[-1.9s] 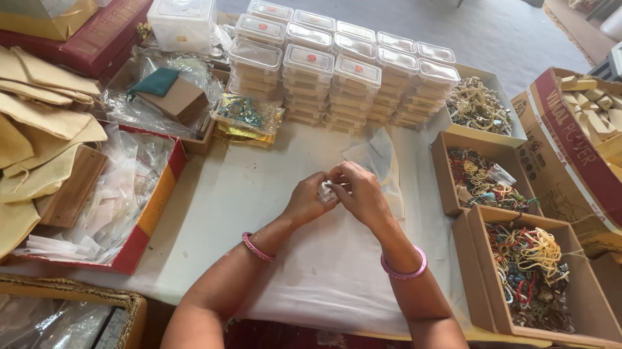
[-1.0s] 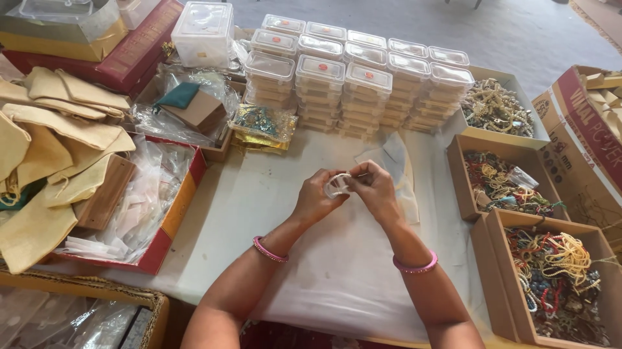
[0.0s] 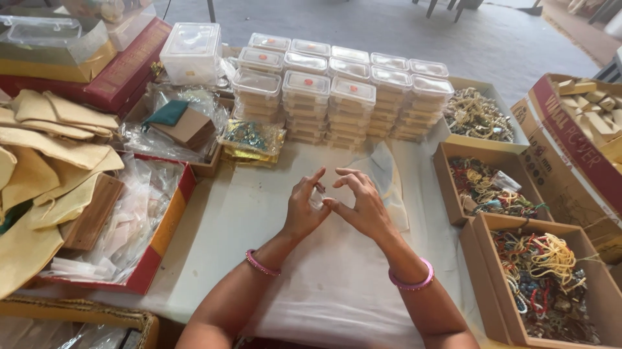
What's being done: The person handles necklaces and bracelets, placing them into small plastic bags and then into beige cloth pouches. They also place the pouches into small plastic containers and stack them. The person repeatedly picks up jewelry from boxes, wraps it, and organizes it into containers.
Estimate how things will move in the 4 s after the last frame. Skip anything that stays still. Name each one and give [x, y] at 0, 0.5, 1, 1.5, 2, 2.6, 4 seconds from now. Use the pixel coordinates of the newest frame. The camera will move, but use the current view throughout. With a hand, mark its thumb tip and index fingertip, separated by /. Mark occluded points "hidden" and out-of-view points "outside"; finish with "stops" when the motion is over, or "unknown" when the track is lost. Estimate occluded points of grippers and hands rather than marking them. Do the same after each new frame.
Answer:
small clear plastic bag with white necklace: [317, 198] [307, 187] [327, 201] [338, 184] [338, 186] [333, 197] [333, 197]
left hand: [332, 200]/[323, 168] [322, 188]/[301, 162] [310, 176]/[323, 172] [328, 194]/[318, 179] [309, 177]/[294, 159] [97, 196]/[68, 173] outside
right hand: [327, 202]/[337, 184] [332, 196]/[334, 181] [341, 189]/[339, 191] [347, 181]/[349, 180] [351, 178]/[348, 181] [343, 192]/[343, 189] [344, 194]/[343, 190]

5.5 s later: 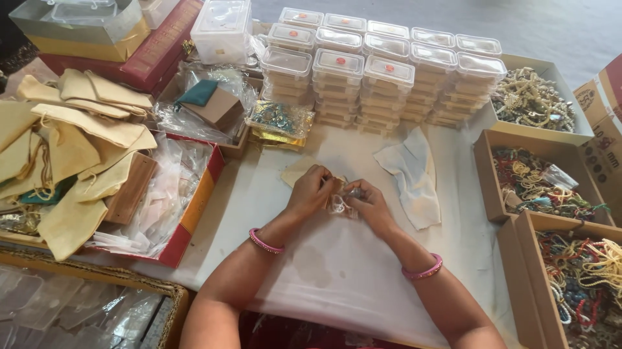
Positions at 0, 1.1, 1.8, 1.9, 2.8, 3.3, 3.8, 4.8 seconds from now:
beige cloth pouch: [299, 173] [322, 170] [337, 171] [337, 169] [362, 202] [355, 196] [347, 201] [340, 196]
left hand: [333, 180]/[329, 178] [335, 212]/[334, 195] [337, 193]/[337, 190] [337, 195]/[340, 190] [361, 207]/[355, 190] [352, 184]/[354, 181] [321, 169]/[346, 169] [315, 215]/[311, 203]
right hand: [347, 199]/[345, 192] [348, 227]/[337, 184] [343, 203]/[340, 192] [341, 204]/[340, 195] [366, 224]/[367, 194] [365, 217]/[367, 201] [346, 197]/[353, 190] [375, 218]/[372, 213]

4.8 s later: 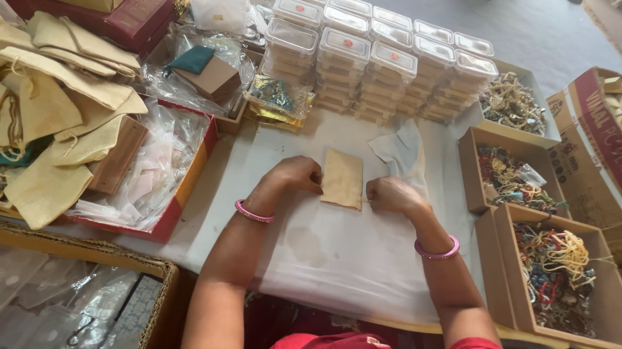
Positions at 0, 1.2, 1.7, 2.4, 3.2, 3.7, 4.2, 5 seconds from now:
beige cloth pouch: [343, 179] [346, 167] [344, 193] [335, 192] hidden hidden [363, 165] [392, 161]
clear plastic container with hinged lid: hidden hidden hidden hidden hidden hidden [11, 246] [360, 169]
left hand: [318, 195]/[314, 184] [333, 190]/[336, 185] [333, 201]/[343, 180] [332, 185]/[328, 173] outside outside outside [341, 180]/[337, 160]
right hand: [376, 204]/[372, 199] [348, 202]/[346, 195] [353, 206]/[347, 199] [346, 185]/[347, 176] unknown

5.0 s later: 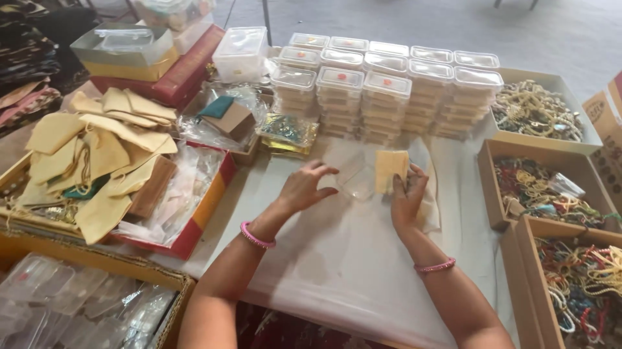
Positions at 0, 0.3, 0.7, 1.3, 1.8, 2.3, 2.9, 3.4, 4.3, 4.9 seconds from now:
beige cloth pouch: [392, 171] [373, 167] [366, 171] [348, 183] [349, 186] [358, 188] [360, 188] [355, 186] [403, 136] [408, 136]
clear plastic container with hinged lid: [356, 181] [359, 177] [358, 186] [349, 187] [349, 187] [357, 188] [360, 188] [355, 187] [403, 136] [408, 136]
white wiping cloth: [424, 184] [424, 184] [424, 184] [424, 184] [424, 184] [424, 184] [424, 184] [442, 177] [458, 165] [444, 175]
left hand: [338, 193]/[334, 175] [362, 193]/[349, 171] [347, 202]/[337, 193] [343, 203]/[343, 159] [343, 205]/[341, 195] [350, 203]/[345, 184] [349, 214]/[347, 192] [348, 215]/[353, 174] [350, 217]/[351, 184] [353, 218]/[353, 186]
right hand: [397, 177]/[411, 164] [385, 179]/[387, 165] [382, 182]/[381, 173] [365, 190]/[359, 184] [356, 203]/[357, 194] [373, 178]/[384, 163] [384, 171]/[377, 180] [398, 167]/[423, 155] [417, 147]/[416, 141] [415, 170]/[438, 137]

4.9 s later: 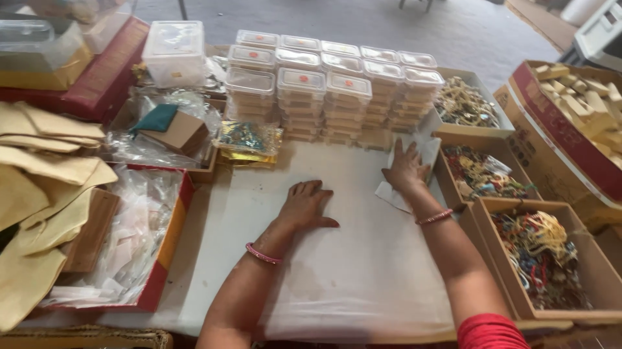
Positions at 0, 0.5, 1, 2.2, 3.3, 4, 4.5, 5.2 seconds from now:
white wiping cloth: [408, 173] [430, 216] [417, 209] stops
white bead necklace: hidden hidden hidden hidden [601, 216] [318, 213] [302, 197] [325, 215]
brown bead strand: hidden hidden hidden hidden [542, 256] [361, 222] [364, 215] hidden
left hand: [335, 227]/[329, 193] [332, 226]/[327, 195] [330, 221]/[325, 191] [330, 223]/[324, 193] [330, 222]/[325, 193] [305, 179]/[303, 173] [342, 234]/[333, 225] [337, 209]/[341, 201]
right hand: [384, 170]/[401, 137] [432, 221]/[427, 217] [537, 231]/[543, 203] [587, 231]/[582, 225] outside [363, 207]/[358, 184] [375, 210]/[374, 205] [382, 220]/[384, 207]

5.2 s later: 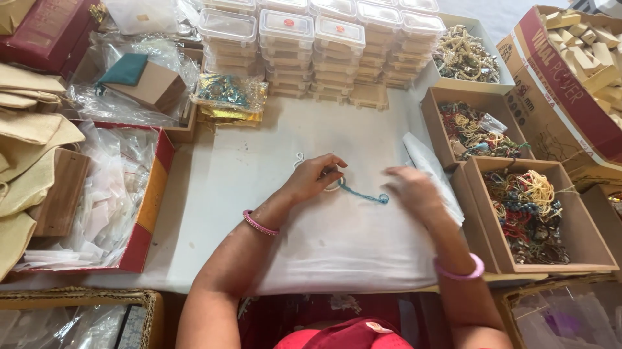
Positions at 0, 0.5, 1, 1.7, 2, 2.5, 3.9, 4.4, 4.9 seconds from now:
white wiping cloth: [431, 174] [431, 174] [431, 174] [421, 172] [379, 164] [326, 170] [360, 153] [380, 157] [380, 157]
white bead necklace: [326, 181] [318, 170] [311, 169] [331, 169] [313, 172] [295, 156] [321, 159] [318, 153] [329, 146]
blue bead strand: [364, 195] [350, 193] [382, 187] hidden hidden hidden hidden hidden hidden
left hand: [339, 175]/[343, 167] [323, 151]/[325, 142] [291, 130]/[290, 121] [318, 144]/[319, 134] [287, 148]/[289, 139] [281, 146]/[281, 143] [301, 154]/[298, 154] [293, 153]/[287, 148] [309, 148]/[300, 139]
right hand: [384, 187]/[387, 174] [369, 180]/[369, 175] [398, 168]/[399, 167] [423, 193]/[422, 175] [389, 169]/[382, 157] [310, 174]/[305, 150] [359, 158]/[352, 150] [351, 320]/[343, 311] unknown

